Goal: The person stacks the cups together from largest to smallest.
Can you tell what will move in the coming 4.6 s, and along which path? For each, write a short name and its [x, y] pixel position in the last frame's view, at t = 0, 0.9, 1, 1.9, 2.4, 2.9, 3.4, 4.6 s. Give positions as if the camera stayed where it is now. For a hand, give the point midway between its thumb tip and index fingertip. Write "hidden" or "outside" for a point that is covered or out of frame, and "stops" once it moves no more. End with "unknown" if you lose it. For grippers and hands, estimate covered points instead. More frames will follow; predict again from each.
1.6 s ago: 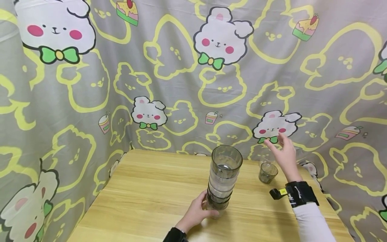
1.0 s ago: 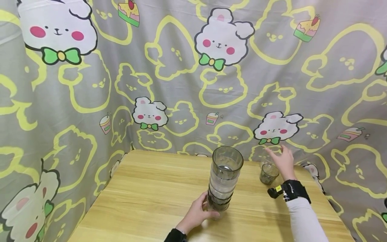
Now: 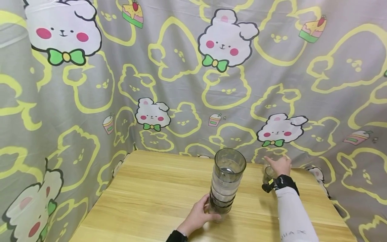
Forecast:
clear transparent cup: [270, 163] [270, 164] [270, 164] [270, 153] [268, 145] [265, 137] [261, 131] [240, 143]
right hand: [277, 159] [277, 161] [277, 160] [277, 144] [273, 136] [271, 128] [267, 122] [243, 135]

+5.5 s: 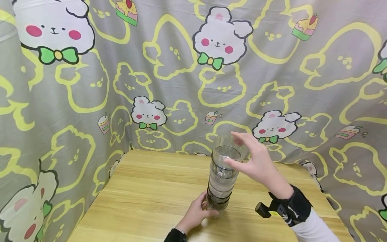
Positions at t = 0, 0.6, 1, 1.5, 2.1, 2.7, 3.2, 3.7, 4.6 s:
right hand: [230, 148] [228, 151] [229, 150] [237, 149] [259, 146] [270, 152] [274, 160] [274, 167] [272, 170]

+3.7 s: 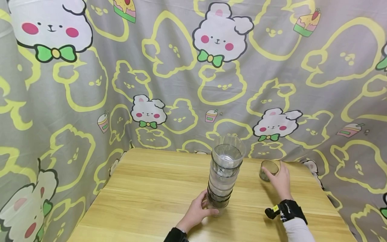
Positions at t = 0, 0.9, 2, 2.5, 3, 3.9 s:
small smoky gray cup: [268, 171] [268, 171] [270, 161] [270, 153] [270, 145] [276, 124]
right hand: [275, 165] [273, 169] [276, 157] [274, 148] [273, 140] [281, 117]

